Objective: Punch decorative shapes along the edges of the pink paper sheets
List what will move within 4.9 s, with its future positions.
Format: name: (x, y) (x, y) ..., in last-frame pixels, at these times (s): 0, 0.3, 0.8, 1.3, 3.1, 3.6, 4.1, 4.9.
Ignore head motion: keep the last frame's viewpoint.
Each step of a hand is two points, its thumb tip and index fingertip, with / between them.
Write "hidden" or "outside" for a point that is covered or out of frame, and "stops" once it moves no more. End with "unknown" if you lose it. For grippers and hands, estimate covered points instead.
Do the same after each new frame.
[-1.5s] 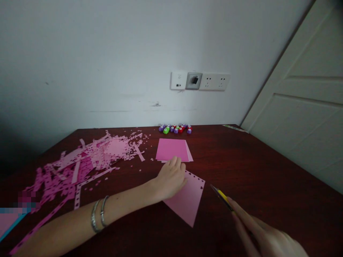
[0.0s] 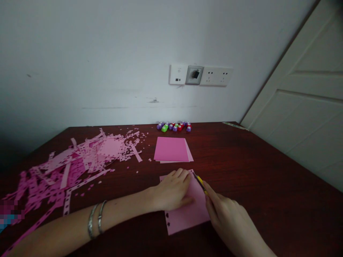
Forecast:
light pink paper sheet with punched edges: (184, 201) (184, 201) (183, 201) (184, 201) (184, 201) (185, 201) (186, 207) (182, 204)
yellow utility knife: (204, 186) (203, 186) (203, 185) (203, 185) hidden hidden (233, 198) (217, 188)
left hand: (194, 201)/(194, 178) (197, 201)/(194, 176) (198, 203)/(193, 174) (198, 202)/(193, 175) (197, 205)/(192, 175) (196, 205)/(196, 175) outside/(198, 231) (175, 209)/(172, 213)

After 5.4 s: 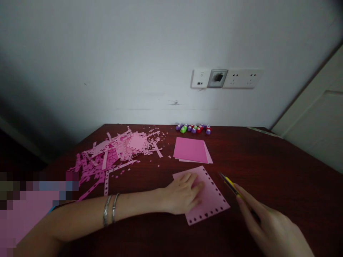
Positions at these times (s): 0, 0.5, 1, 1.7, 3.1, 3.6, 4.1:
yellow utility knife: (236, 191) (222, 185) (216, 183) (216, 185) hidden hidden (267, 216)
left hand: (201, 202)/(203, 184) (203, 197)/(203, 180) (205, 200)/(205, 173) (208, 199)/(207, 174) (211, 204)/(208, 174) (210, 206)/(209, 176) (215, 184)/(211, 170)
right hand: (243, 203)/(233, 186) (227, 191)/(217, 177) (221, 189)/(214, 176) (223, 193)/(213, 178) unknown

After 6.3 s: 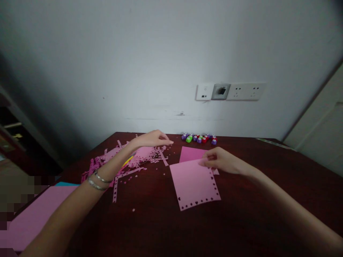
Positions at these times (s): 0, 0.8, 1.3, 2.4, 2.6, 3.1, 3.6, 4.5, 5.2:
light pink paper sheet with punched edges: (195, 183) (182, 152) (181, 160) (185, 148) (185, 151) (184, 146) (193, 147) (192, 155) (194, 156)
left hand: (170, 144)/(169, 146) (184, 144)/(175, 145) (185, 145)/(183, 148) (184, 143)/(181, 145) (184, 142)/(181, 145) (182, 138)/(182, 139) (176, 132)/(177, 136) (187, 139)/(184, 144) (185, 137)/(181, 142)
right hand: (200, 163)/(205, 169) (182, 137)/(184, 144) (183, 137)/(186, 144) (189, 131)/(190, 138) (189, 130)/(191, 137) (194, 139)/(195, 142) (191, 138)/(191, 141) (187, 142)/(185, 146) (188, 146)/(190, 150)

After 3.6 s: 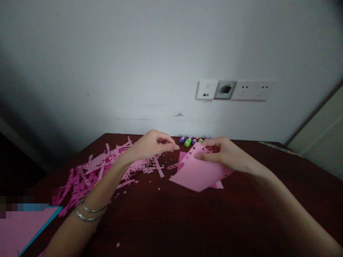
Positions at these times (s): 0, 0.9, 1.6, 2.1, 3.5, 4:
light pink paper sheet with punched edges: (200, 169) (200, 186) (201, 184) (199, 178) (203, 196) (193, 168)
left hand: (176, 147)/(176, 150) (192, 159)/(187, 163) (188, 153)/(182, 159) (183, 146)/(180, 148) (194, 162)/(190, 165) (185, 154)/(179, 155)
right hand: (197, 158)/(195, 158) (193, 164)/(189, 167) (193, 168)/(195, 172) (195, 162)/(196, 167) (192, 172)/(194, 178) (195, 154)/(196, 162)

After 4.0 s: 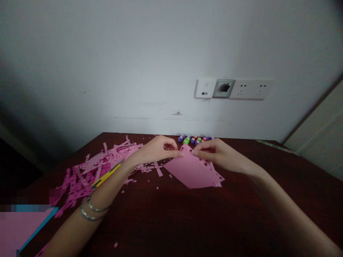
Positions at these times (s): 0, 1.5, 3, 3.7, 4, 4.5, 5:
light pink paper sheet with punched edges: (191, 168) (190, 160) (203, 186) (196, 185) (192, 189) (201, 180) (196, 182)
left hand: (184, 154)/(177, 156) (176, 163)/(170, 166) (195, 162)/(185, 167) (196, 159)/(185, 165) (195, 160)/(185, 167) (192, 163)/(183, 166) (191, 159)/(181, 163)
right hand: (194, 155)/(194, 162) (206, 149)/(204, 148) (193, 172)/(184, 171) (192, 170)/(185, 169) (192, 173)/(186, 171) (193, 166)/(188, 165) (195, 173)/(193, 167)

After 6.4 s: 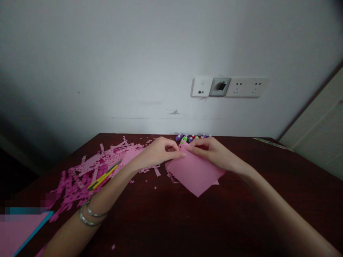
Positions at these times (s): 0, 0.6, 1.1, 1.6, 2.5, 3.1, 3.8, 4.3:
light pink paper sheet with punched edges: (195, 170) (190, 175) (189, 175) (192, 178) (200, 169) (192, 184) (188, 191) (186, 194)
left hand: (184, 156)/(180, 158) (186, 159)/(176, 163) (187, 160)/(175, 164) (187, 156)/(182, 160) (167, 158)/(164, 159) (189, 159)/(184, 164) (188, 160)/(180, 165) (187, 155)/(180, 161)
right hand: (189, 148)/(187, 156) (188, 146)/(186, 154) (188, 144)/(186, 151) (188, 141)/(187, 147) (200, 154)/(197, 159) (189, 166)/(187, 172) (187, 169)/(187, 176) (187, 164)/(189, 174)

